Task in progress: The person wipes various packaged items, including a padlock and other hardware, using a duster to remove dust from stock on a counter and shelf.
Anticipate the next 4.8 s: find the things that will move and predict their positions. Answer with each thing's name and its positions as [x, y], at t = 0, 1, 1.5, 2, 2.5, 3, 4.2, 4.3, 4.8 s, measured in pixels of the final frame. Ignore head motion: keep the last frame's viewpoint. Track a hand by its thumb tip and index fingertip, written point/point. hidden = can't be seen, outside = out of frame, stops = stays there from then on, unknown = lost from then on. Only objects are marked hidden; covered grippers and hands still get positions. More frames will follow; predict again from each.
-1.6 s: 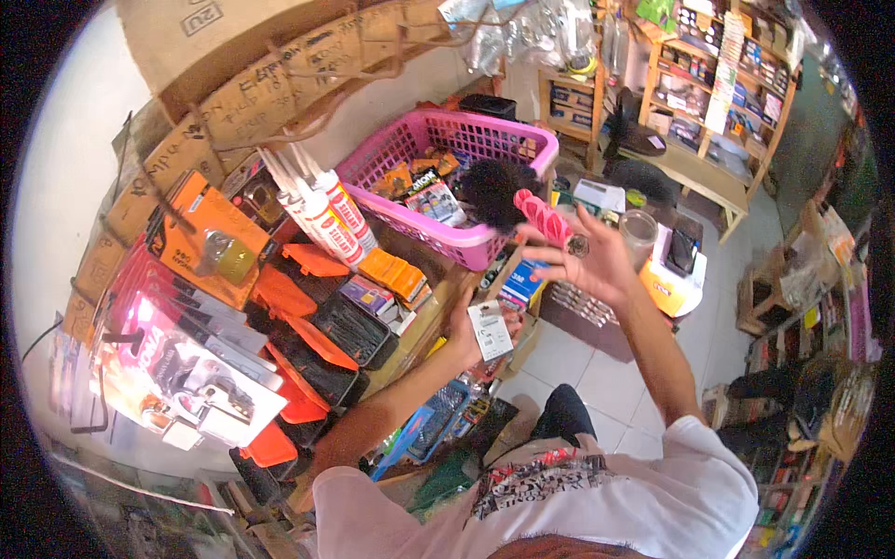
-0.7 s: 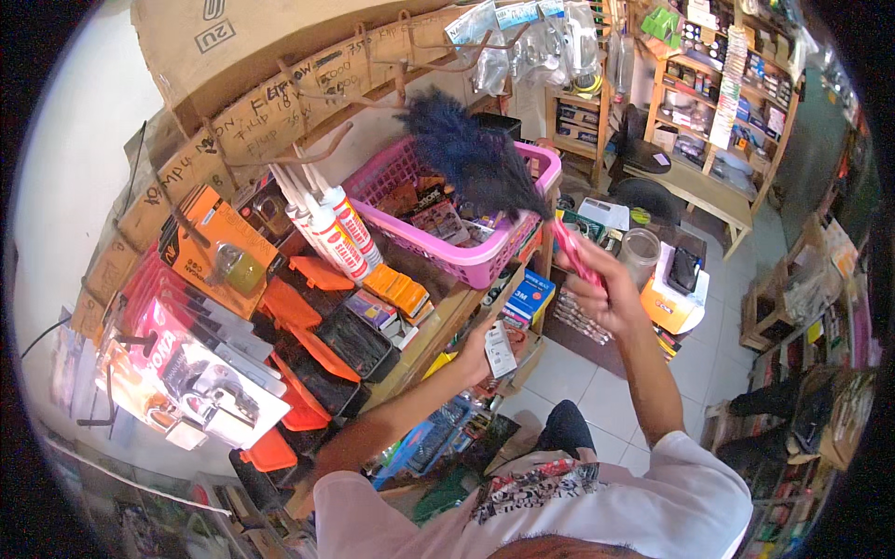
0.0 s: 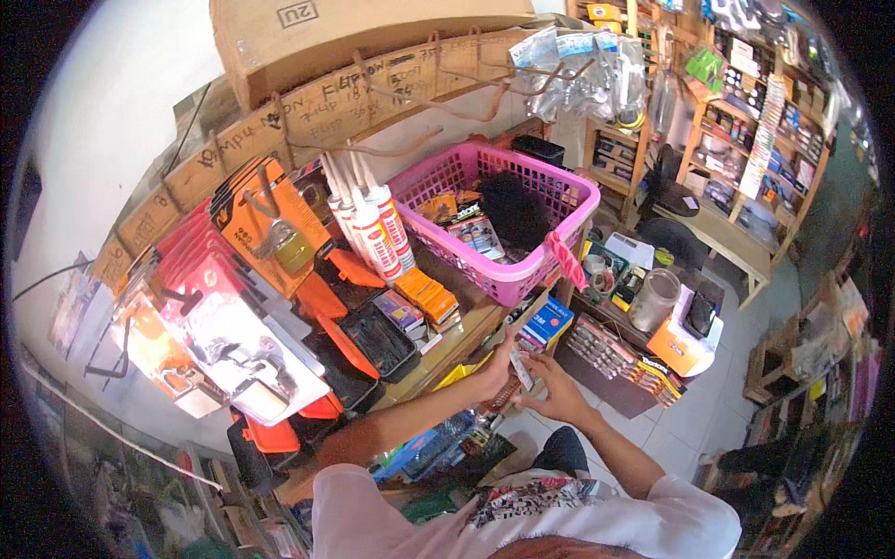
large brass padlock on orange card: [520, 370] [466, 342] [315, 251] [317, 262] [279, 236] stops
left hand: [505, 325]/[531, 346] [518, 346]/[540, 355] [521, 355]/[535, 355] [526, 357]/[536, 359] [527, 369]/[537, 369] [534, 348]/[536, 361] [533, 349]/[532, 355] [534, 347]/[535, 354] [526, 351]/[530, 357]
right hand: [523, 389]/[525, 360] [479, 393]/[468, 359] [370, 329]/[350, 289] [363, 315]/[342, 272] [311, 289]/[309, 254] [538, 236]/[552, 203] [495, 188]/[503, 191] [493, 194]/[501, 198] [478, 201]/[476, 201]

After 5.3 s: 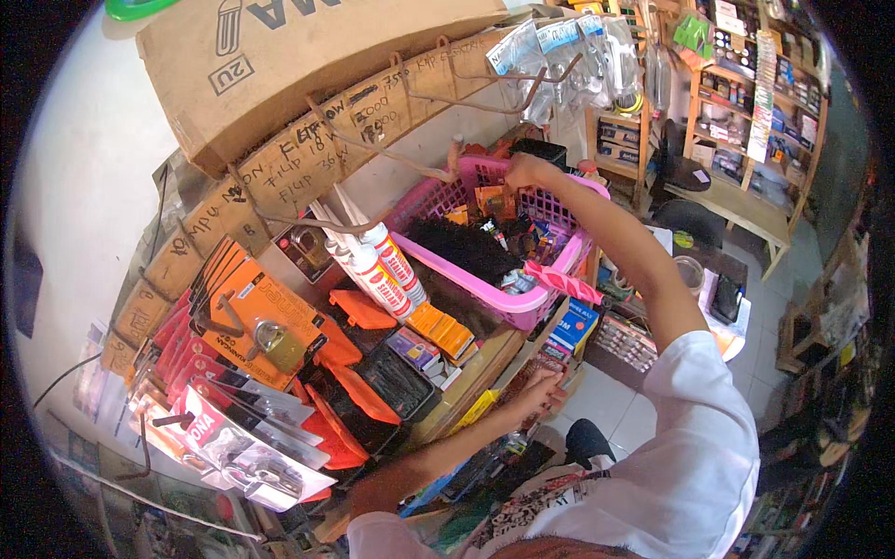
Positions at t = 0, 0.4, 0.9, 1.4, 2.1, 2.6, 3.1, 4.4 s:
black feather duster with pink handle: [482, 254] [482, 254] [482, 254] [482, 254] [475, 260] [515, 272] [562, 354] [594, 413]
small brass padlock on orange card: [495, 201] [517, 230] [596, 202] [558, 388] [557, 385] [551, 384] [534, 396] [538, 385]
left hand: [559, 374]/[558, 379] [560, 382]/[558, 386] [551, 375]/[560, 385] [560, 385]/[567, 378] [563, 392]/[564, 384] [555, 380]/[556, 366] [532, 362]/[559, 363] [521, 353]/[568, 370]
right hand: [520, 183]/[521, 182] [541, 217]/[539, 216] [613, 212]/[614, 211] [573, 401]/[580, 396] [524, 297]/[543, 271] [601, 363]/[596, 347] [605, 429]/[596, 427] [619, 447]/[622, 461]

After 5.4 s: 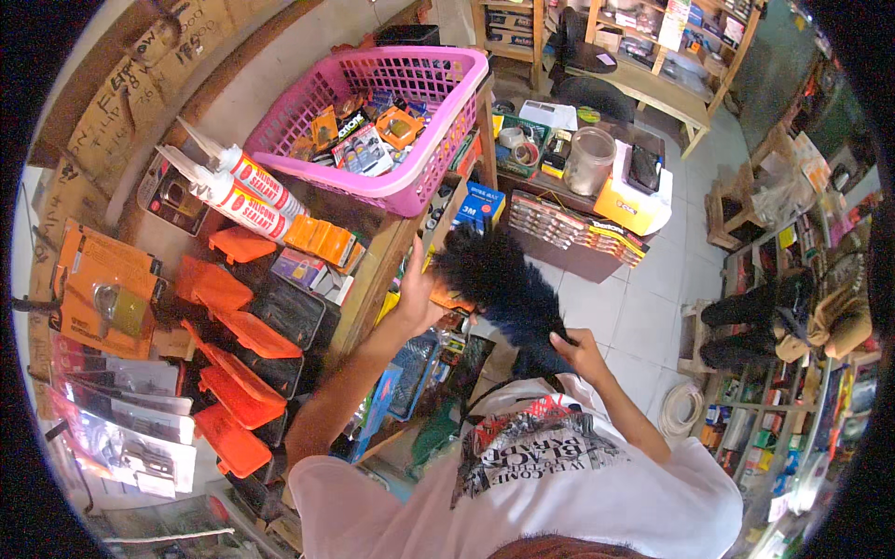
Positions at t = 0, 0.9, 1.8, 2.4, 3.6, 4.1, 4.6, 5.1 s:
black feather duster with pink handle: [512, 293] [508, 300] [525, 287] [509, 312] [491, 288] [498, 285] [502, 290] [500, 270]
small brass padlock on orange card: [447, 291] [441, 257] [442, 258] [447, 247] hidden [440, 272] [440, 254] [440, 277]
left hand: [410, 237]/[471, 247] [429, 235]/[450, 232] [427, 237]/[451, 236] [424, 230]/[465, 232] [406, 231]/[459, 224] [405, 231]/[459, 231] [403, 234]/[456, 224] [410, 236]/[463, 230]
right hand: [552, 337]/[560, 354] [550, 341]/[554, 354] [572, 332]/[573, 333] [566, 336]/[577, 345] [540, 328]/[547, 346] [540, 338]/[539, 352] [536, 339]/[537, 355] [552, 312]/[559, 330]

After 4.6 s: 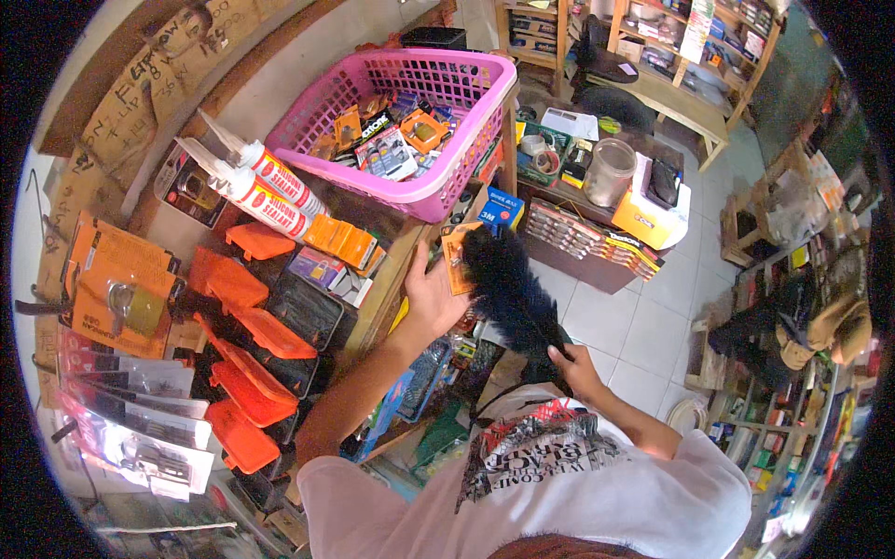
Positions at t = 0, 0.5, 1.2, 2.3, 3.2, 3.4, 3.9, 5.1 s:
black feather duster with pink handle: [517, 296] [517, 277] [526, 291] [533, 320] [518, 313] [513, 309] [496, 307] [513, 281]
small brass padlock on orange card: [460, 259] [459, 282] hidden [477, 258] [468, 248] [465, 242] [479, 247] [460, 283]
left hand: [425, 237]/[478, 229] [431, 238]/[484, 236] [420, 237]/[480, 240] [419, 234]/[495, 243] [415, 238]/[483, 240] stops
right hand: [550, 347]/[549, 363] [567, 322]/[572, 340] [581, 337]/[586, 346] [587, 352]/[591, 357] [568, 355]/[570, 373] [563, 356]/[564, 371] [547, 355]/[558, 376] [556, 333]/[556, 353]

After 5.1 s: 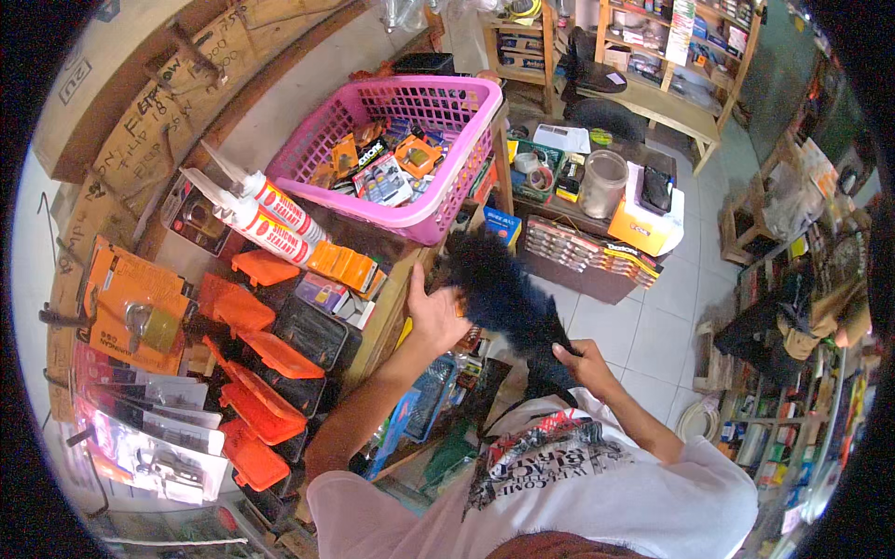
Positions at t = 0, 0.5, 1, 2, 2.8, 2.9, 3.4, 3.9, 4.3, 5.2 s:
black feather duster with pink handle: [512, 298] [514, 300] [504, 304] [517, 317] [530, 307] [526, 317] [519, 298] [514, 313] [518, 318] [526, 333]
small brass padlock on orange card: [460, 302] [459, 303] [462, 299] hidden [467, 314] [468, 315] [474, 318] [472, 330] [451, 318] [465, 289]
left hand: [419, 260]/[481, 258] [415, 259]/[477, 255] [451, 276]/[474, 262] [481, 309]/[477, 285] [480, 309]/[490, 285] [483, 314]/[494, 291] [490, 335]/[478, 294] [486, 322]/[485, 290] [430, 267]/[475, 274] [438, 263]/[484, 279]
right hand: [557, 345]/[558, 365] [558, 346]/[563, 367] [548, 357]/[547, 361] [584, 346]/[580, 337] [596, 341]/[593, 334] [592, 338]/[590, 333] [577, 334]/[580, 336] [570, 344]/[570, 344] [576, 347]/[580, 350] [585, 363]/[586, 361]

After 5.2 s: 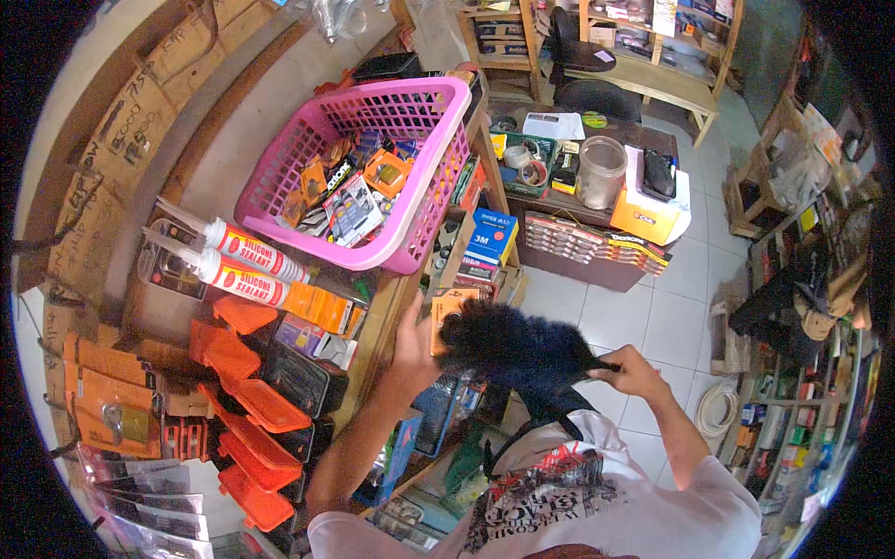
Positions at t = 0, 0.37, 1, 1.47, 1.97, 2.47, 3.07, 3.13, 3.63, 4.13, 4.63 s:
black feather duster with pink handle: [524, 349] [519, 328] [514, 321] [515, 346] [515, 340] [512, 337] [500, 320] [496, 333] [483, 341] [490, 320] [480, 332]
small brass padlock on orange card: [450, 316] [444, 336] [447, 343] [431, 320] [430, 321] [428, 322] [433, 334] [432, 350] [434, 346] [437, 341] [432, 354]
left hand: [418, 292]/[471, 302] [411, 298]/[461, 294] [427, 298]/[462, 291] [425, 299]/[461, 291] [437, 309]/[458, 296] [420, 299]/[453, 293] [445, 340]/[444, 298] [465, 354]/[452, 302] [457, 333]/[452, 301] [422, 315]/[452, 293] [380, 303]/[443, 280]
right hand: [590, 378]/[592, 374] [583, 373]/[587, 370] [576, 367]/[580, 367] [578, 378]/[580, 378] [580, 375]/[582, 380] [584, 376]/[586, 373] [576, 367]/[566, 354] [574, 370]/[562, 357] [563, 364]/[571, 371] [555, 363]/[563, 375] [553, 375]/[561, 382]

